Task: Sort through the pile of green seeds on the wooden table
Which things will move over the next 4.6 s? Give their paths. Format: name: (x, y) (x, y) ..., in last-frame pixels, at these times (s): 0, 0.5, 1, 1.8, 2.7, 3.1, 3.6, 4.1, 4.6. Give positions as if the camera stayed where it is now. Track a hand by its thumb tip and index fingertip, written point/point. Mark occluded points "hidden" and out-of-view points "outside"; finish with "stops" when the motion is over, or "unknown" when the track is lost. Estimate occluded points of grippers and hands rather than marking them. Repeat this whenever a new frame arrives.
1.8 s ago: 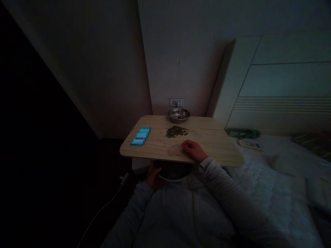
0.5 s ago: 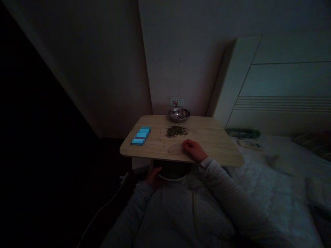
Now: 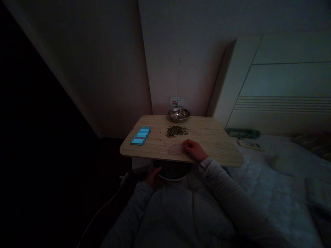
clear plastic lid: (176, 149) (176, 149) (176, 149) (174, 148) (172, 144) (169, 142) (169, 141) (173, 143) (183, 142)
right hand: (183, 147)/(182, 147) (183, 147)/(182, 147) (183, 147)/(182, 146) (181, 148)/(180, 147) (178, 143)/(178, 144) (175, 142)/(174, 142) (173, 141)/(174, 139) (175, 144)/(176, 140) (184, 143)/(185, 139)

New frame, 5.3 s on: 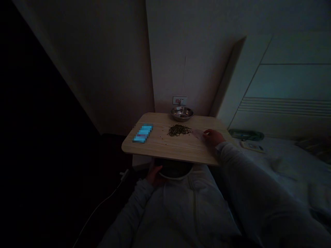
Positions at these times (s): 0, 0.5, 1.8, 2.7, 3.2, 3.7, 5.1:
clear plastic lid: (200, 135) (202, 129) (167, 137) (168, 139) (167, 140) (171, 139) (170, 137)
right hand: (203, 135)/(203, 134) (207, 129)/(206, 128) (172, 138)/(170, 138) (172, 139)/(170, 139) (170, 140)/(169, 140) (175, 139)/(174, 139) (174, 137)/(172, 137)

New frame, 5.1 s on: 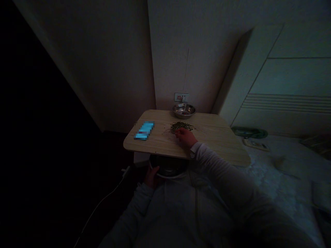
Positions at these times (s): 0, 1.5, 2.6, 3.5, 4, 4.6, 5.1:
clear plastic lid: (172, 134) (203, 134) (165, 133) (168, 150) (181, 131) (175, 130) (173, 141)
small batch of green seeds: hidden hidden hidden hidden (175, 131) (174, 132) (173, 142)
right hand: (175, 135)/(173, 135) (207, 135)/(206, 133) (168, 134)/(165, 133) (170, 150)/(165, 151) (184, 132)/(181, 131) (179, 133)/(175, 132) (180, 142)/(176, 140)

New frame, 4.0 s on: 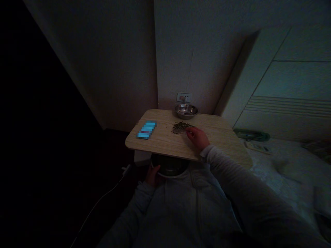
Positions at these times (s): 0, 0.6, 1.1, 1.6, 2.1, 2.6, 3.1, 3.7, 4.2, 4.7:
clear plastic lid: (183, 131) (176, 130) (174, 141) (194, 137) (202, 144) (184, 151) (178, 148) (163, 136) (161, 141) (168, 144)
small batch of green seeds: (177, 131) (175, 132) (174, 142) (176, 143) (176, 143) (176, 143) (176, 143) hidden hidden (169, 145)
left hand: (161, 164)/(158, 159) (162, 167)/(157, 161) (161, 167)/(158, 161) (161, 165)/(159, 160) (163, 166)/(162, 162) (162, 169)/(160, 162) (162, 172)/(158, 164) (161, 165)/(160, 160) (160, 167)/(158, 162) (161, 168)/(158, 162)
right hand: (186, 133)/(182, 132) (181, 133)/(177, 132) (181, 142)/(177, 140) (196, 134)/(193, 132) (208, 144)/(206, 145) (191, 153)/(189, 153) (184, 149)/(181, 148) (168, 135)/(166, 136) (166, 142)/(161, 140) (176, 143)/(172, 143)

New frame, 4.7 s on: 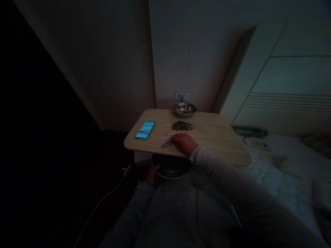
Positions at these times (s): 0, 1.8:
clear plastic lid: (167, 143) (191, 143)
small batch of green seeds: (168, 145) (179, 143)
right hand: (175, 142)/(171, 142) (197, 140)/(193, 140)

